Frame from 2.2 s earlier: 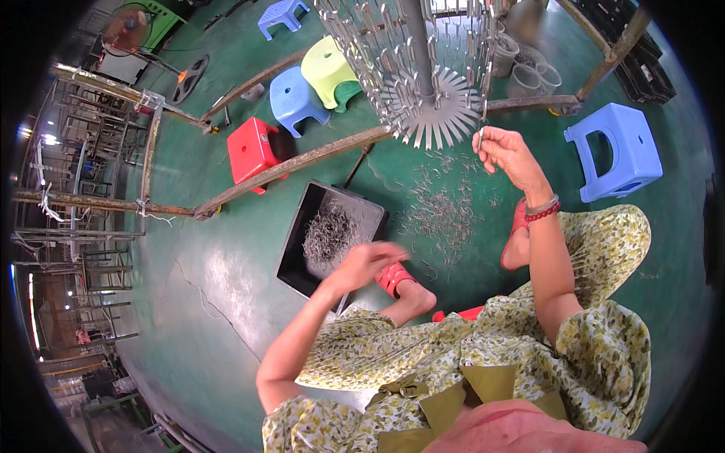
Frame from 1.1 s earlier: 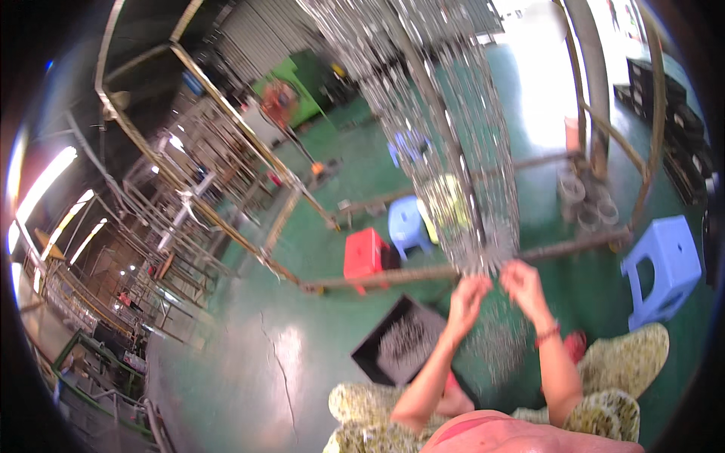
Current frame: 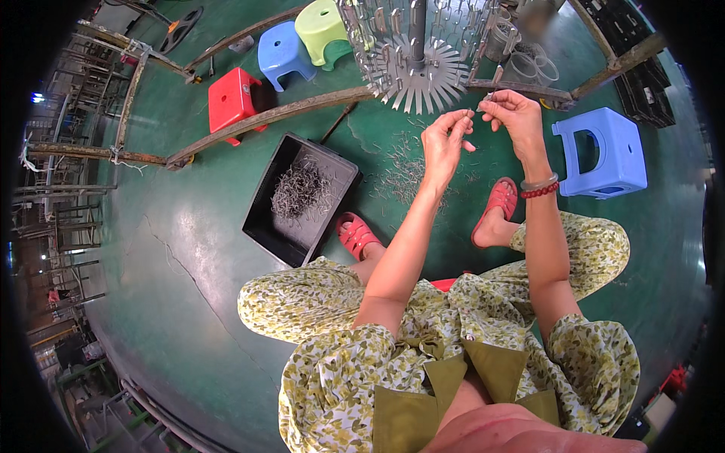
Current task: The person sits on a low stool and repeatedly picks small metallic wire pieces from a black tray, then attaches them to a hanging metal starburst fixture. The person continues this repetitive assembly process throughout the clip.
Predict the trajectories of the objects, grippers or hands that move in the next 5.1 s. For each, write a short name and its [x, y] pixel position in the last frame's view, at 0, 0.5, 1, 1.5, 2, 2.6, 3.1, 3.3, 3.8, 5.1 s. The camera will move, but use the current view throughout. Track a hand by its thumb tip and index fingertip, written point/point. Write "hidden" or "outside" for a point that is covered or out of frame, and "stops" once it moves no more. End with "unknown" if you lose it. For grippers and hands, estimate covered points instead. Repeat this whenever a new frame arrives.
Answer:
chain of linked metal clips: [501, 70] [493, 75] [484, 73] [486, 42] [488, 36] [496, 44] [499, 44] [495, 45] [495, 44] hidden
small wire hook: [473, 112] [473, 110] [469, 116] [462, 83] [461, 83] hidden hidden hidden hidden hidden
left hand: [467, 119]/[469, 113] [466, 115]/[469, 112] [464, 119]/[470, 116] [436, 91]/[445, 91] [441, 91]/[451, 90] [451, 98]/[461, 97] [450, 100]/[460, 98] [450, 99]/[459, 97] [450, 100]/[459, 97] [304, 238]/[302, 243]
right hand: [485, 103]/[486, 100] [481, 105]/[481, 101] [474, 111]/[475, 104] [476, 86]/[473, 77] [472, 83]/[471, 75] [478, 88]/[477, 81] [480, 87]/[476, 82] [476, 87]/[475, 81] [478, 84]/[477, 75] [489, 109]/[491, 104]

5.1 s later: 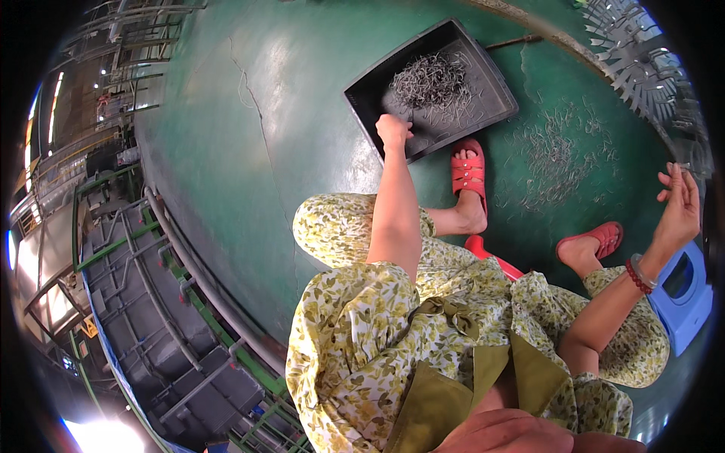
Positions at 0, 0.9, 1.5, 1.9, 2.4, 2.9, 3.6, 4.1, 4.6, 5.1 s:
metal starburst rack: [634, 62] [634, 62] [634, 62] [634, 62] [634, 62] [651, 62] [651, 61] [654, 64] [660, 77] [647, 50]
small wire hook: hidden [430, 99] [655, 171] [652, 174] [656, 159] [664, 127] [658, 118] [658, 120] hidden hidden
left hand: [408, 123]/[404, 127] [435, 105]/[437, 102] [652, 168]/[654, 164] [643, 168]/[647, 169] [642, 153]/[644, 149] [641, 104]/[642, 109] [638, 102]/[642, 106] [636, 104]/[640, 108] [638, 110]/[642, 114] [633, 95]/[637, 99]
right hand: [676, 168]/[677, 164] [676, 174]/[675, 170] [667, 181]/[666, 176] [665, 185]/[663, 184] [665, 162]/[666, 163] [672, 133]/[675, 133] [664, 123]/[670, 122] [665, 125]/[670, 126] [671, 144]/[673, 135] [649, 60]/[645, 56]

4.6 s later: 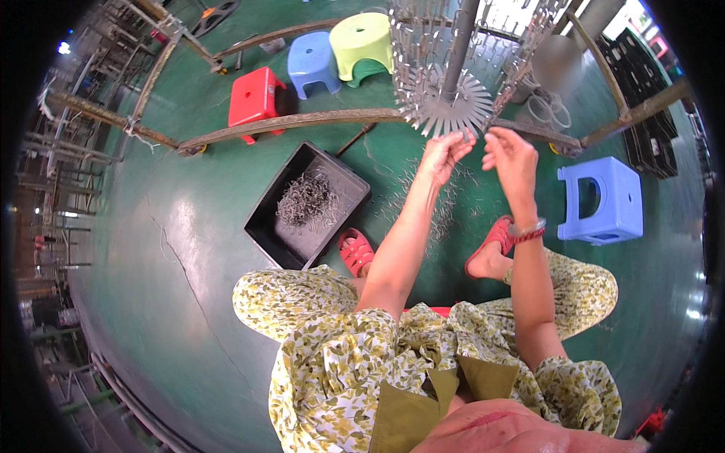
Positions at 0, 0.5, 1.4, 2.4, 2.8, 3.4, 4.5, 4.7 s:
metal starburst rack: [447, 96] [428, 87] [438, 100] [438, 100] [438, 100] [438, 100] [444, 92] [445, 94]
chain of linked metal clips: hidden hidden [511, 127] [496, 121] [499, 123] [496, 126] [500, 92] [500, 94]
small wire hook: hidden hidden hidden [415, 174] [476, 159] [473, 160] [470, 128] [471, 131]
left hand: [457, 133]/[463, 134] [449, 126]/[454, 126] [288, 249]/[288, 252] [395, 183]/[399, 174] [467, 167]/[471, 161] [466, 170]/[471, 161] [457, 128]/[461, 130] [459, 130]/[463, 131]
right hand: [483, 136]/[484, 127] [439, 90]/[437, 90] [501, 149]/[499, 144] [483, 149]/[481, 147] [487, 154]/[485, 152] [478, 159]/[483, 160] [476, 127]/[482, 127] [477, 128]/[483, 127]

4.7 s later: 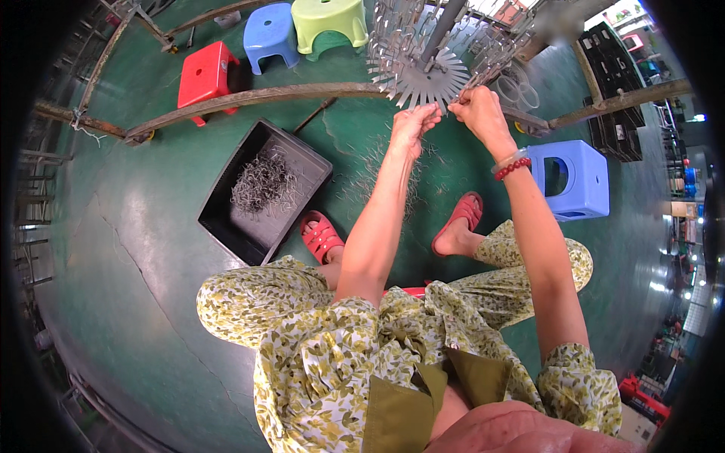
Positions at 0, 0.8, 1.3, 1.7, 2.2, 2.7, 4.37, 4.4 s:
metal starburst rack: [424, 68] [427, 70] [422, 67] [403, 69] [416, 72] stops
chain of linked metal clips: hidden hidden hidden hidden [468, 103] [469, 105] [452, 98] [452, 97]
left hand: [432, 106]/[436, 107] [433, 107]/[436, 107] [422, 106]/[430, 109] [428, 121]/[433, 121] [237, 223]/[235, 226] [255, 236]/[252, 232] [424, 144]/[428, 138] [424, 143]/[428, 138]
right hand: [454, 105]/[459, 105] [454, 105]/[459, 106] [420, 92]/[427, 79] [423, 85]/[417, 99] [456, 130]/[452, 121] [461, 133]/[452, 121] [440, 138]/[436, 133] [440, 138]/[436, 134]

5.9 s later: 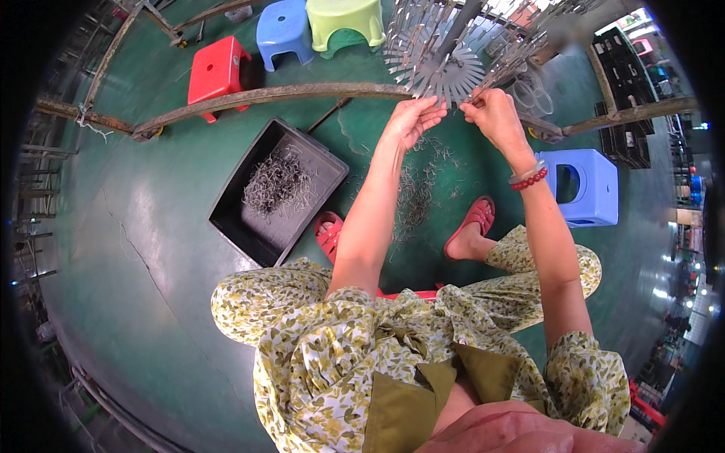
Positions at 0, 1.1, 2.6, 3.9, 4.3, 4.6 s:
metal starburst rack: [437, 63] [457, 74] [457, 78] [457, 76] [445, 82] [442, 76]
chain of linked metal clips: [496, 72] [520, 85] [522, 91] hidden hidden hidden
chain of linked metal clips: hidden hidden hidden [466, 41] [478, 74] [482, 71]
small wire hook: [457, 106] [477, 115] hidden hidden hidden hidden
left hand: [432, 98]/[440, 102] [460, 113]/[467, 114] [463, 119]/[468, 121] [441, 112]/[446, 119] [445, 131]/[449, 133] [440, 142]/[437, 132]
right hand: [465, 106]/[472, 107] [484, 114]/[491, 117] [486, 123]/[491, 118] [450, 86]/[452, 79] [470, 104]/[458, 100] [471, 99]/[455, 96]

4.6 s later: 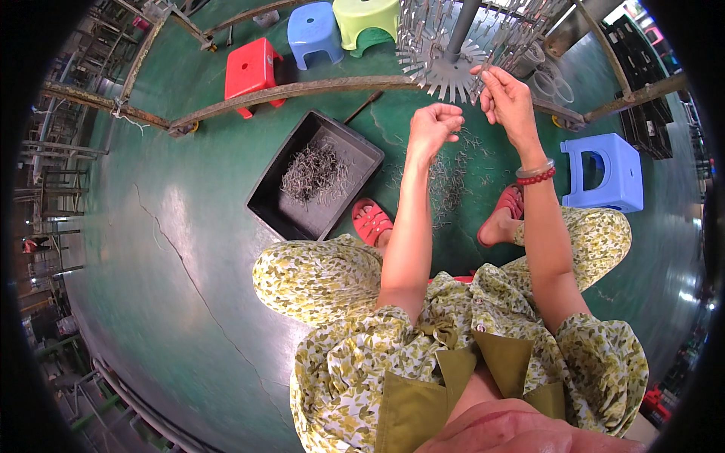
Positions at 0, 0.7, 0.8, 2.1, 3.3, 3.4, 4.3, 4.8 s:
chain of linked metal clips: [492, 50] [479, 61] [484, 61] hidden hidden hidden hidden hidden
small wire hook: hidden hidden hidden hidden hidden hidden [419, 157] [440, 142]
left hand: [463, 119]/[460, 111] [467, 90]/[469, 86] [468, 93]/[471, 88] [415, 188]/[413, 184] [424, 207]/[424, 204] [423, 204]/[419, 203] [420, 160]/[418, 157] [465, 113]/[467, 115]
right hand: [486, 75]/[472, 74] [498, 111]/[492, 99] [492, 106]/[487, 96] [473, 92]/[475, 93] [485, 100]/[487, 100] [485, 101]/[488, 100] [486, 103]/[489, 100] [486, 114]/[485, 114]

